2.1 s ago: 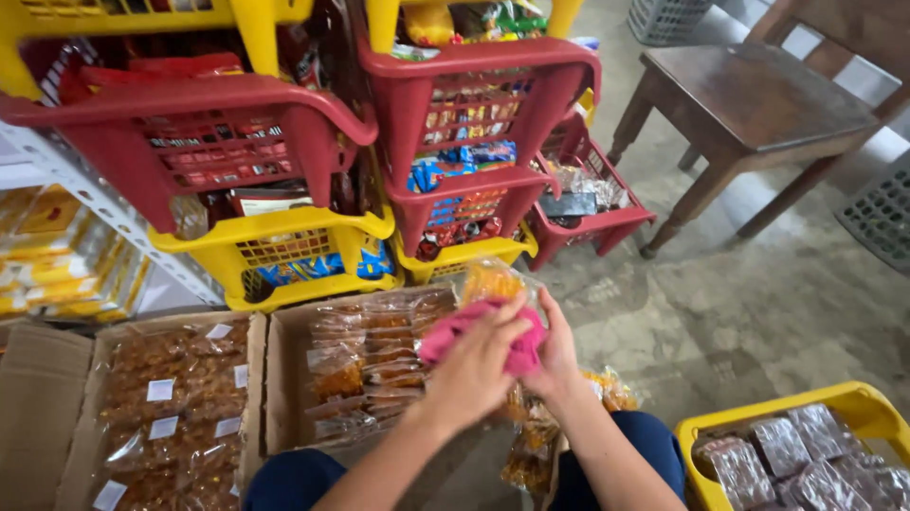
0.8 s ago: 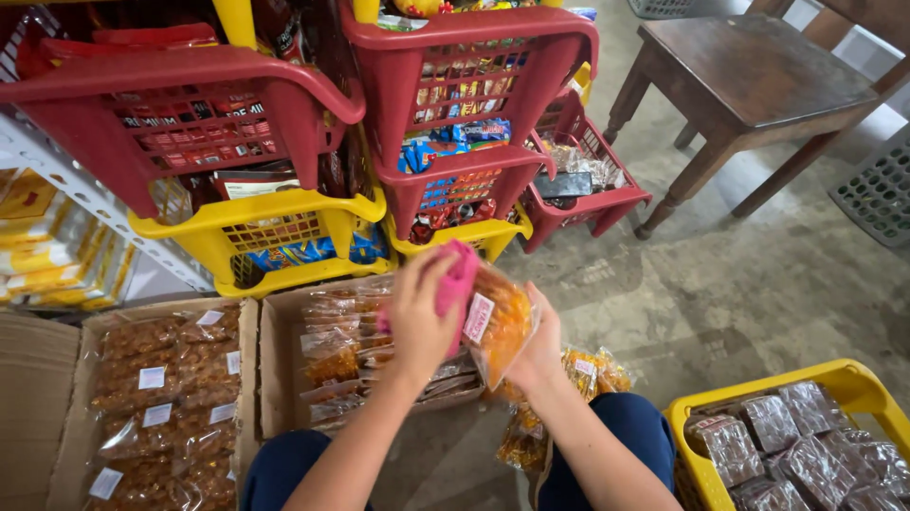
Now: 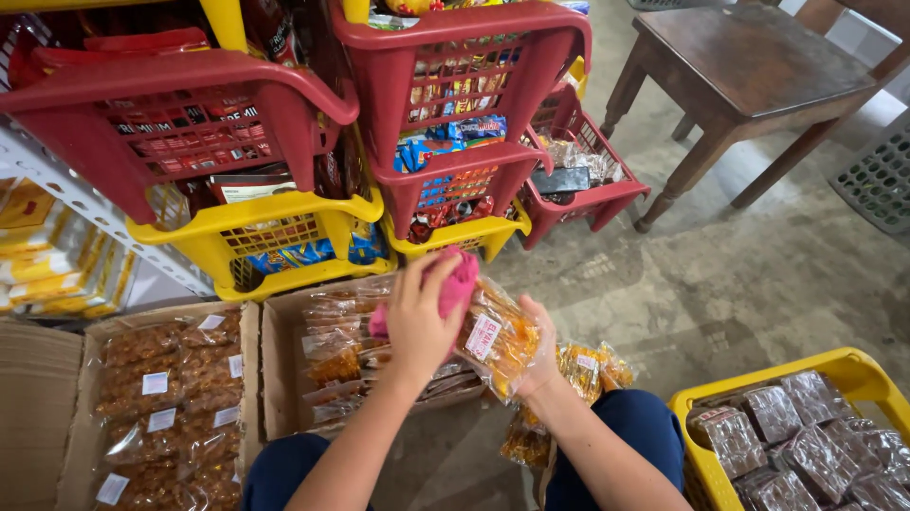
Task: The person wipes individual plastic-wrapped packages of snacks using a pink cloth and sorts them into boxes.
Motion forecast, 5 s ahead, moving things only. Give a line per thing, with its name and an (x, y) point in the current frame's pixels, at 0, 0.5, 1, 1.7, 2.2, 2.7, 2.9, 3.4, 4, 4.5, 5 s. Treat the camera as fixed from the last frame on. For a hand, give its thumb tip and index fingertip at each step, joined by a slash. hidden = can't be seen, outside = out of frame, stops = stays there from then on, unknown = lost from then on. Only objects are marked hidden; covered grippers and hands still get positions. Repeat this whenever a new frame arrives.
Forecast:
pink cloth: (446, 288) (490, 325) (516, 364) (446, 295) (469, 305) (518, 362) (509, 342) (405, 303) (408, 315) (471, 340) (435, 297)
clear pack of orange snacks: (496, 335) (490, 329) (480, 323) (500, 337) (504, 344) (483, 320) (479, 312) (479, 343) (482, 343) (485, 317) (490, 338)
left hand: (466, 288)/(463, 259) (515, 327)/(519, 304) (538, 378)/(548, 345) (467, 295)/(465, 268) (488, 311)/(489, 280) (546, 375)/(550, 337) (534, 356)/(538, 317) (441, 281)/(422, 273) (445, 287)/(437, 291) (490, 336)/(493, 324) (458, 283)/(451, 271)
right hand: (524, 286)/(478, 288) (540, 287)/(512, 308) (536, 293)/(528, 333) (539, 280)/(473, 280) (538, 293)/(479, 298) (541, 289)/(512, 326) (545, 289)/(506, 313) (540, 279)/(463, 293) (543, 274)/(468, 293) (525, 284)/(479, 275) (530, 289)/(472, 292)

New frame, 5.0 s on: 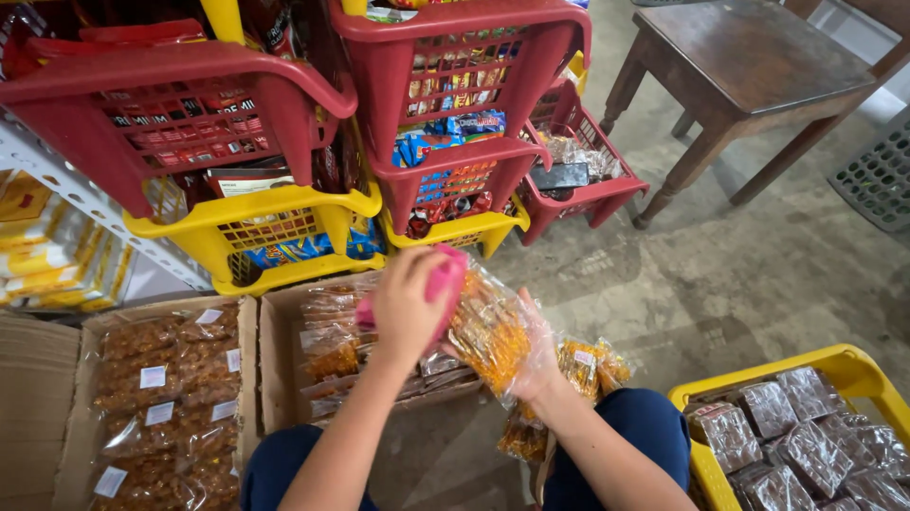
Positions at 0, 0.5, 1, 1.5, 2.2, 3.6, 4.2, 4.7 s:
pink cloth: (435, 288) (512, 366) (447, 303) (498, 354) (512, 368) (436, 301) (494, 335) (355, 314)
clear pack of orange snacks: (491, 329) (476, 316) (489, 341) (472, 313) (472, 319) (487, 341) (471, 326) (476, 338)
left hand: (458, 275)/(451, 262) (554, 383)/(551, 355) (475, 296)/(465, 285) (535, 351)/(531, 339) (548, 379)/(543, 349) (456, 287)/(451, 272) (518, 341)/(518, 319) (387, 280)/(385, 266)
right hand: (530, 281)/(472, 284) (526, 285)/(493, 311) (512, 290)/(471, 293) (521, 308)/(501, 317) (528, 304)/(493, 308) (522, 284)/(469, 286) (527, 294)/(478, 299) (535, 284)/(462, 294)

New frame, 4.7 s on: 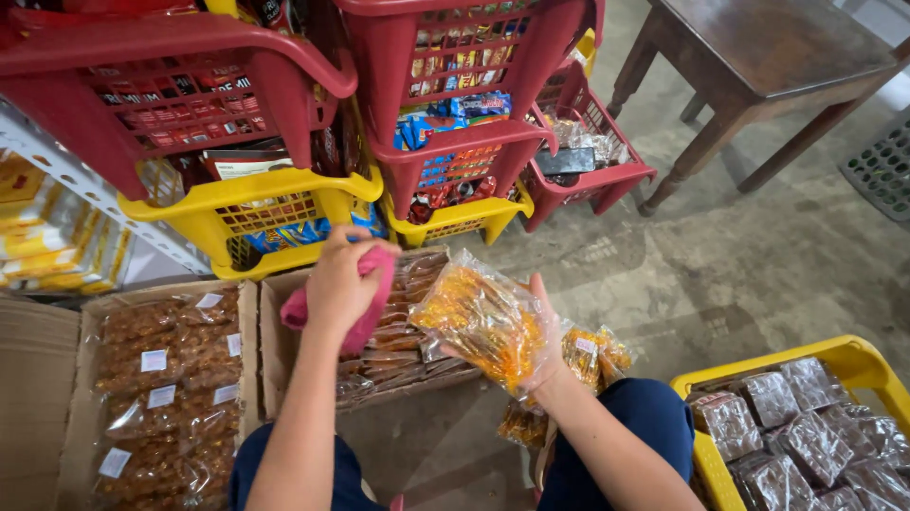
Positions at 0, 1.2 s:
pink cloth: (358, 295) (373, 326)
clear pack of orange snacks: (481, 321) (511, 325)
left hand: (391, 261)/(389, 246) (444, 314)/(427, 305)
right hand: (542, 266)/(468, 275) (485, 296)/(513, 246)

